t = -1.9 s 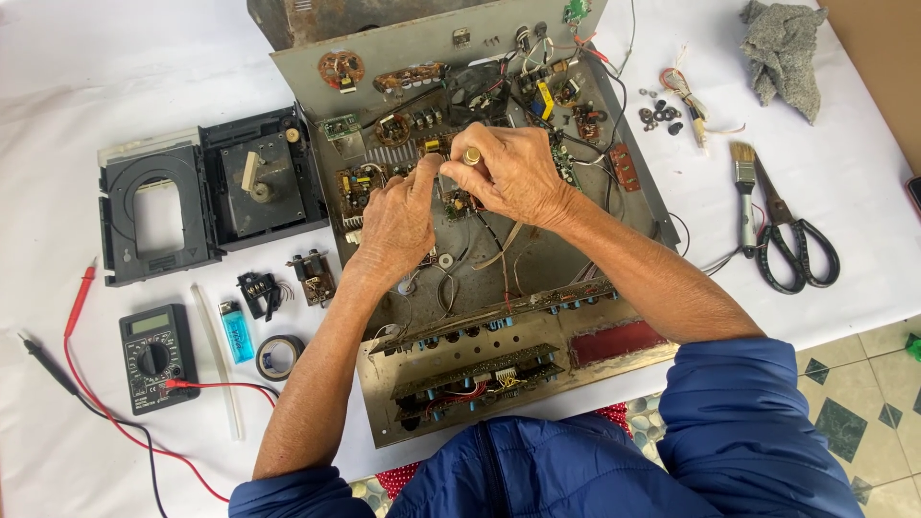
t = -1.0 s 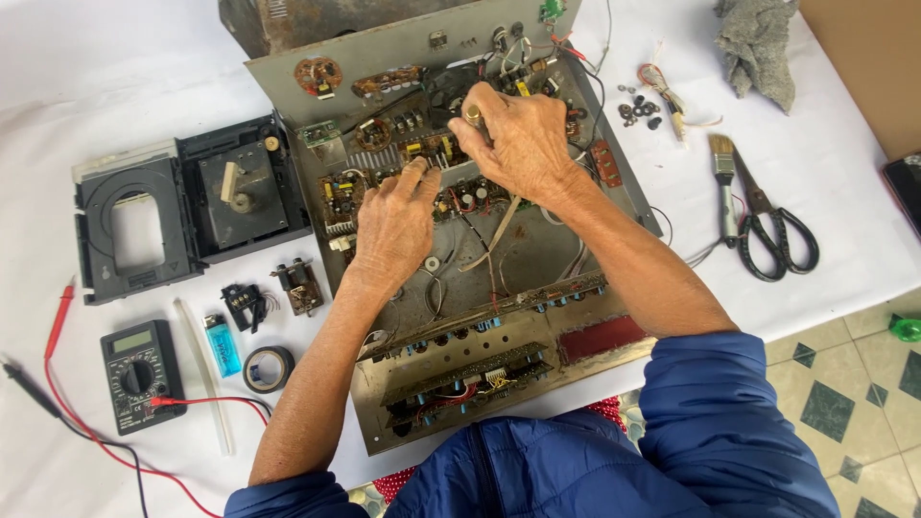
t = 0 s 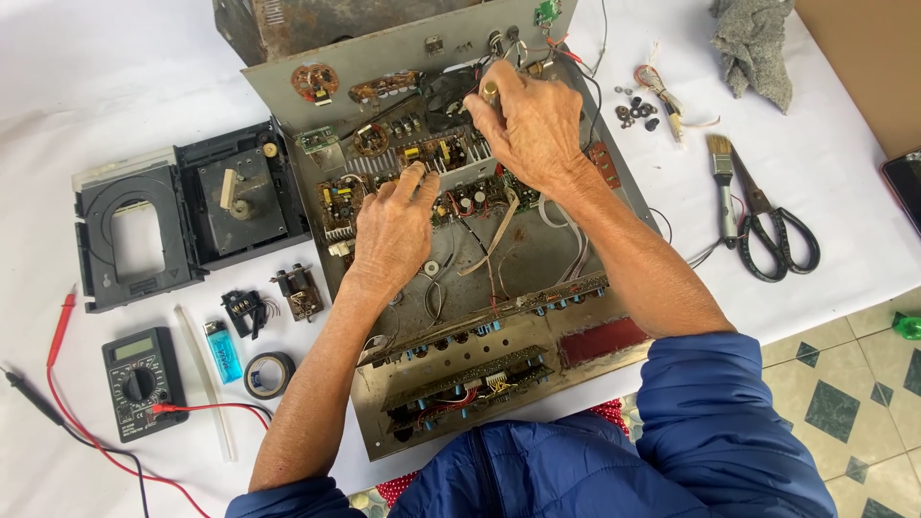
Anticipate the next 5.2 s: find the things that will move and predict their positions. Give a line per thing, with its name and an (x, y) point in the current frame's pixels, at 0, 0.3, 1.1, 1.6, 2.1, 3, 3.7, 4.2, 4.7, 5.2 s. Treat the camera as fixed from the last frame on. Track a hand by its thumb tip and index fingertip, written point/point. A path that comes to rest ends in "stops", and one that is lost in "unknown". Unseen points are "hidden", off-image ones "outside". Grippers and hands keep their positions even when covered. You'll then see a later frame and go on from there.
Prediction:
slim metal tweezers: (489, 95) (492, 102) (461, 180) (502, 157) (501, 164) (518, 180) (520, 197) (506, 193) (515, 197) (518, 197)
left hand: (420, 208)/(430, 174) (419, 206)/(431, 176) (417, 219)/(433, 183) (415, 218)/(431, 185) (420, 213)/(432, 185) (459, 167)/(442, 159) (460, 165)/(455, 163) (442, 190)/(449, 172) (436, 201)/(450, 170) (441, 209)/(452, 170)
right hand: (471, 91)/(495, 95) (466, 101)/(476, 112) (453, 197)/(453, 184) (493, 163)/(493, 156) (491, 169)/(492, 159) (506, 180)/(502, 168) (508, 196)/(502, 187) (524, 209)/(506, 200) (527, 210)/(518, 198) (529, 207)/(517, 197)

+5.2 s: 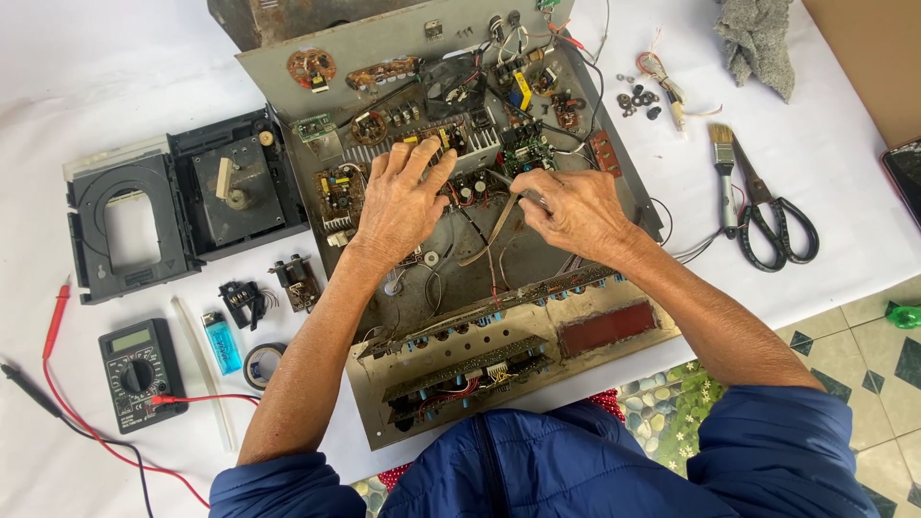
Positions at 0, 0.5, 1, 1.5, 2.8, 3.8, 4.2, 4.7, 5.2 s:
slim metal tweezers: (518, 187) (527, 194) (526, 196) (526, 196) (528, 199) (543, 171) (535, 172) stops
right hand: (529, 197)/(517, 186) (534, 201)/(528, 191) (531, 205)/(527, 195) (532, 202)/(526, 192) (533, 202)/(526, 195) (561, 143)/(549, 158) (564, 171)/(558, 161) (552, 165)/(547, 154) (550, 170)/(551, 155)

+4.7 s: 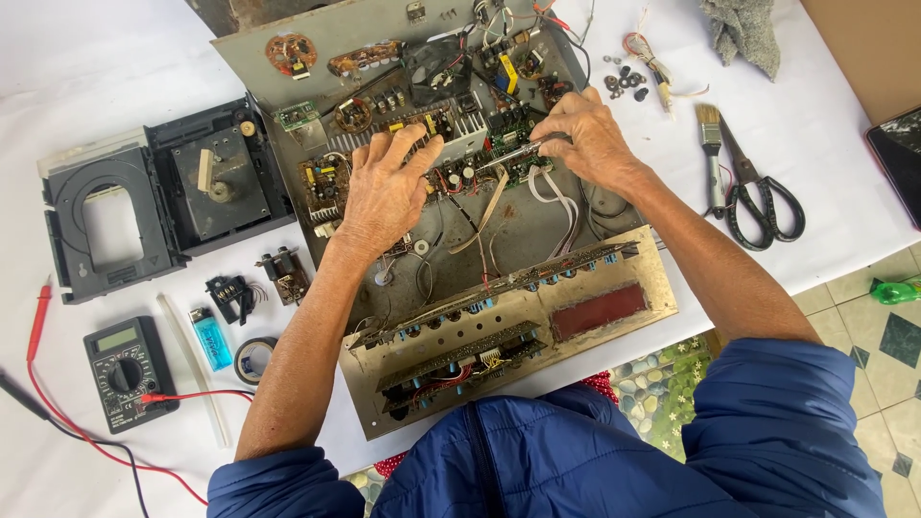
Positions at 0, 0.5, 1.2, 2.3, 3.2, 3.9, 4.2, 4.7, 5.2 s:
slim metal tweezers: (518, 152) (519, 154) (522, 151) (519, 154) (518, 156) (514, 157) (514, 167) (511, 172) (500, 169)
right hand: (539, 150)/(533, 139) (537, 154)/(537, 140) (546, 146)/(543, 139) (538, 152)/(535, 141) (538, 155)/(534, 144) (546, 137)/(537, 141) (538, 163)/(533, 150) (530, 171)/(531, 164) (523, 167)/(519, 159)

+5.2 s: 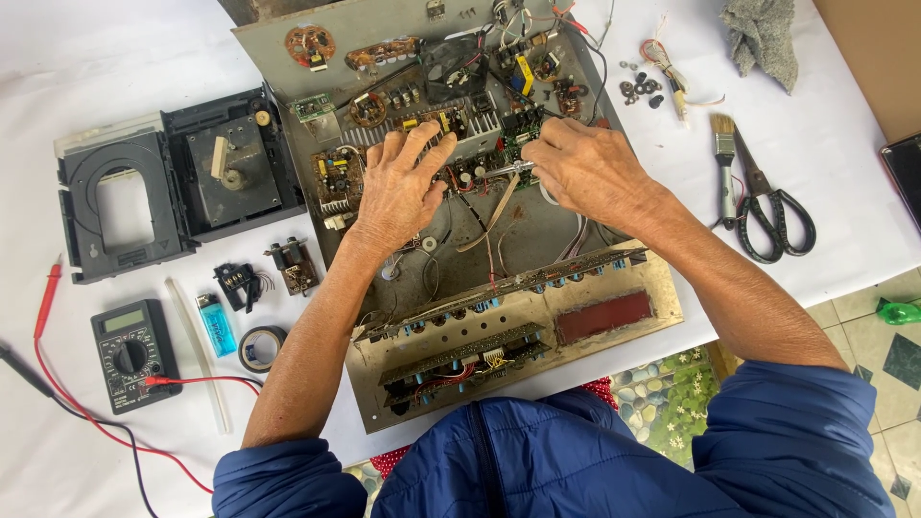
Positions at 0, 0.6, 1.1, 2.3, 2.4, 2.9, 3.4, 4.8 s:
slim metal tweezers: (514, 168) (500, 175) (497, 178) (502, 177) (501, 174) (499, 174) (495, 169) hidden
right hand: (536, 168)/(533, 160) (524, 166)/(521, 167) (522, 166)/(522, 171) (520, 173)/(520, 173) (517, 169)/(519, 169) (516, 169)/(513, 168) (512, 165)/(505, 163) (460, 156)/(467, 142)

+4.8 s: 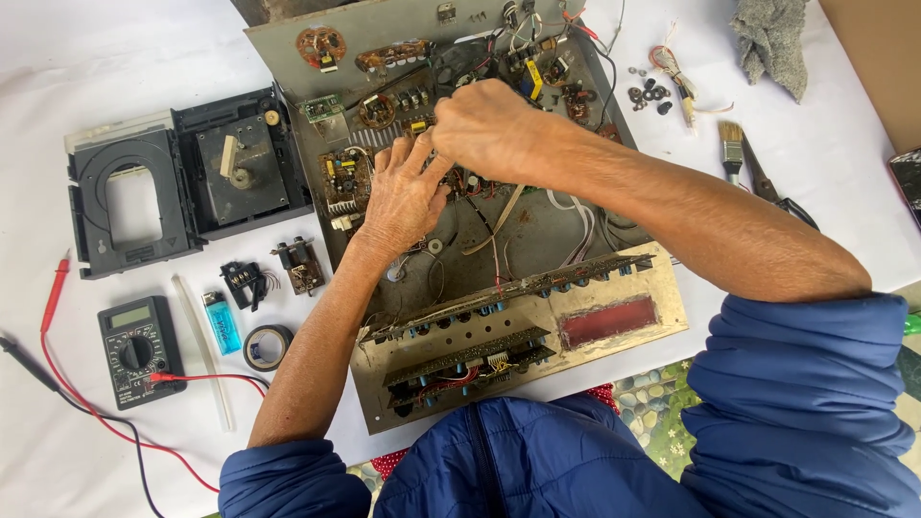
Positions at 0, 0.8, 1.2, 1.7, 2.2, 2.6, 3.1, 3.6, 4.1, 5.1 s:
slim metal tweezers: hidden hidden hidden hidden (507, 198) (508, 200) (509, 207) (497, 204) (494, 213) (512, 228)
right hand: (469, 158)/(475, 145) (401, 155)/(431, 137) (432, 219)/(438, 217) (472, 191)/(472, 188) (508, 203)/(516, 200) (526, 200)/(522, 203) (529, 212)/(526, 210) (537, 215)/(534, 207) (525, 230)/(527, 215) (533, 236)/(544, 242)

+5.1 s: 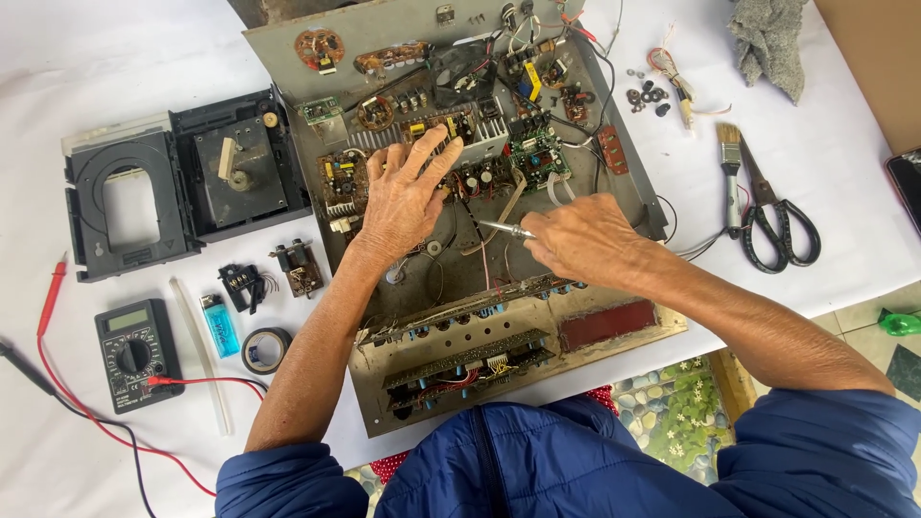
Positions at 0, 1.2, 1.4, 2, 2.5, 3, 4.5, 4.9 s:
slim metal tweezers: (511, 229) (512, 209) (499, 231) (517, 223) (510, 207) (491, 201) (511, 233) (499, 234)
thin red and white wire with black sleeve: (482, 242) (482, 242) (489, 238) (495, 239) (493, 236) (493, 236) (480, 241) (465, 251)
left hand: (435, 192)/(457, 143) (437, 192)/(458, 144) (436, 191)/(458, 143) (437, 193)/(458, 144) (435, 194)/(458, 144) (434, 191)/(457, 143) (460, 245)/(466, 231) (466, 271)/(476, 252)
right hand: (532, 236)/(543, 243) (543, 231)/(548, 233) (527, 243)/(536, 249) (531, 228)/(542, 237) (525, 212)/(538, 225) (519, 221)/(525, 221) (526, 243)/(531, 250) (512, 244)/(511, 250)

